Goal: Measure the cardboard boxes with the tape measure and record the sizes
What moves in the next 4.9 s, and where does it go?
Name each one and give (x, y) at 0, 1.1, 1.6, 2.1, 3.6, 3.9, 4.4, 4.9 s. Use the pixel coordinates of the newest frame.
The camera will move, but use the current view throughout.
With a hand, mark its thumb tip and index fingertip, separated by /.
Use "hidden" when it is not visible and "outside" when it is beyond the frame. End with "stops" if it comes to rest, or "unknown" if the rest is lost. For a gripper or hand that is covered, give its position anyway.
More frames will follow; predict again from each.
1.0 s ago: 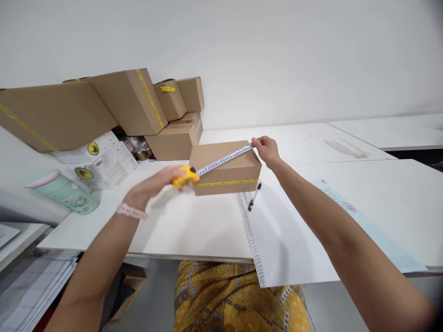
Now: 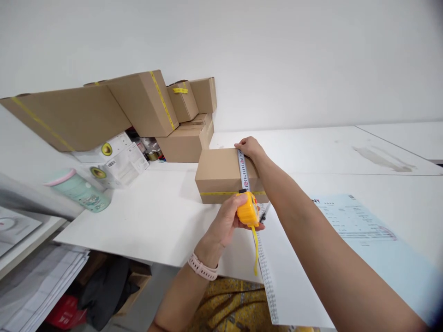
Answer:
yellow tape measure: (248, 209) (185, 182) (218, 205) (240, 215) (243, 238) (234, 272) (250, 327) (242, 282)
cardboard box with yellow tape: (227, 175) (232, 175) (233, 159) (232, 158) (231, 161) (228, 175) stops
left hand: (247, 195)/(254, 201) (184, 175)/(189, 175) (218, 201)/(221, 192) (244, 212)/(244, 206) (249, 241)/(246, 223) (240, 282)/(238, 251) outside/(254, 295) (247, 302)/(230, 249)

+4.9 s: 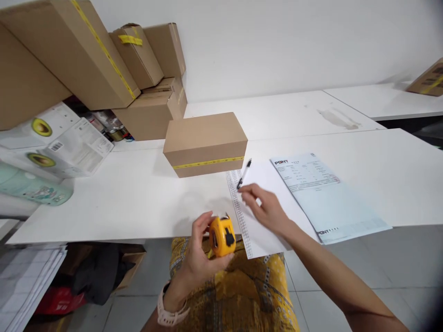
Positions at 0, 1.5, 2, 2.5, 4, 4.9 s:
yellow tape measure: (222, 236) (189, 130) stops
black and clear pen: (244, 173) (261, 167) (267, 170) stops
left hand: (227, 249)/(210, 212) (246, 210)/(248, 194) stops
right hand: (240, 194)/(239, 197) (242, 165)/(247, 175) (244, 172)/(247, 174) (243, 174)/(250, 178) stops

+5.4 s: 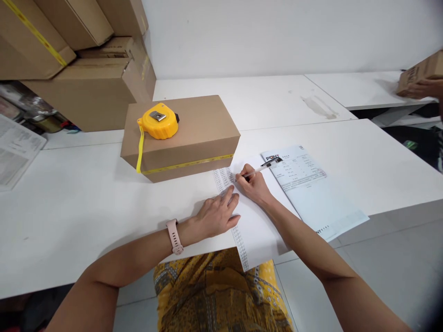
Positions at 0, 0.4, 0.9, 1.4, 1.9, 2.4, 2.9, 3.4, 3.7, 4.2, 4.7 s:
yellow tape measure: (159, 122) (159, 122) (159, 122) (159, 122) (159, 122) (159, 122) (159, 122) (159, 122) (159, 122) (177, 137) (201, 172)
black and clear pen: (259, 169) (259, 168) (260, 168) (260, 168) (261, 167) (260, 167) (268, 168) (248, 183) stops
left hand: (236, 216)/(235, 196) (236, 216)/(235, 196) (237, 216)/(235, 196) (236, 216)/(235, 196) (236, 215)/(235, 196) (237, 216)/(235, 197) (236, 215)/(236, 196) (220, 190)/(221, 185) (171, 130)/(126, 93) (182, 134)/(179, 130) (195, 163)/(194, 150)
right hand: (236, 176)/(243, 180) (236, 175)/(243, 179) (236, 176)/(243, 179) (237, 175)/(244, 179) (238, 175)/(244, 179) (238, 175)/(244, 179) (243, 169)/(248, 173) (260, 170)/(247, 158) (256, 164)/(248, 160) (267, 158)/(258, 152) (235, 136)/(232, 177)

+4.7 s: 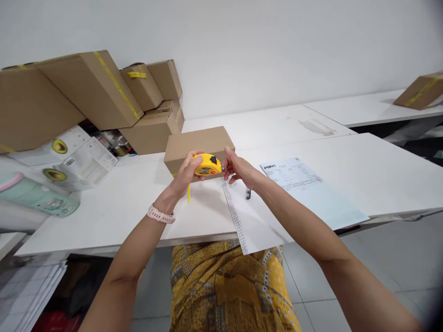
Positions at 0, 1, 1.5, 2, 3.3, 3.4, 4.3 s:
yellow tape measure: (207, 165) (148, 148) (151, 148) (152, 148) (213, 174) (212, 173) (208, 178)
left hand: (202, 155)/(204, 153) (145, 141)/(151, 144) (149, 139)/(154, 145) unknown
right hand: (223, 143)/(225, 168) (220, 135)/(226, 144) (220, 135)/(226, 148) (222, 135)/(227, 142) (191, 126)/(198, 131) stops

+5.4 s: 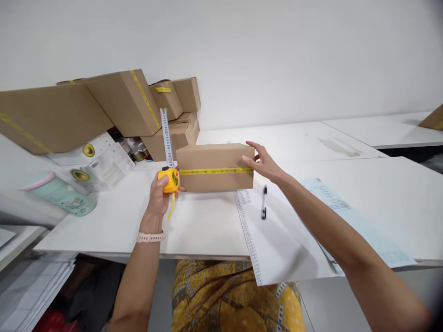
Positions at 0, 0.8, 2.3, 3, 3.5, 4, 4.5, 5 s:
yellow tape measure: (170, 180) (168, 177) (233, 218) (223, 237) (233, 269) (233, 263) (203, 158) (201, 153)
cardboard box with yellow tape: (215, 168) (216, 164) (216, 158) (214, 168) stops
black and clear pen: (264, 202) (264, 202) (264, 202) (264, 202) (264, 202) (264, 202) (267, 204) (286, 188)
left hand: (170, 176)/(173, 173) (169, 171)/(171, 170) (241, 217)/(233, 205) (229, 244)/(220, 219) (240, 282)/(230, 246) (240, 282)/(218, 235) (213, 169)/(203, 147) (224, 181)/(226, 176)
right hand: (241, 158)/(245, 144) (237, 141)/(239, 145) (230, 136)/(218, 135) (233, 149)/(223, 142) (241, 162)/(232, 159) (242, 224)/(238, 224) (263, 193)/(265, 187) (277, 182)/(272, 180)

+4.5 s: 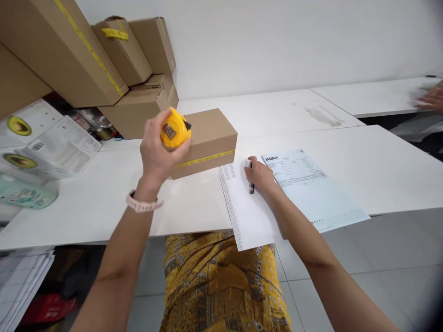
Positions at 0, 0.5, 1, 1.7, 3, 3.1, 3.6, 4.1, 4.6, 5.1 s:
black and clear pen: (251, 178) (270, 160) (250, 172) (248, 166) (247, 167) (247, 167) (246, 167) (248, 167) stops
left hand: (189, 144)/(172, 116) (205, 158)/(207, 152) (223, 190)/(229, 189) stops
right hand: (248, 167)/(250, 161) (262, 155)/(257, 154) (232, 167)/(231, 173) (230, 174)/(238, 177) stops

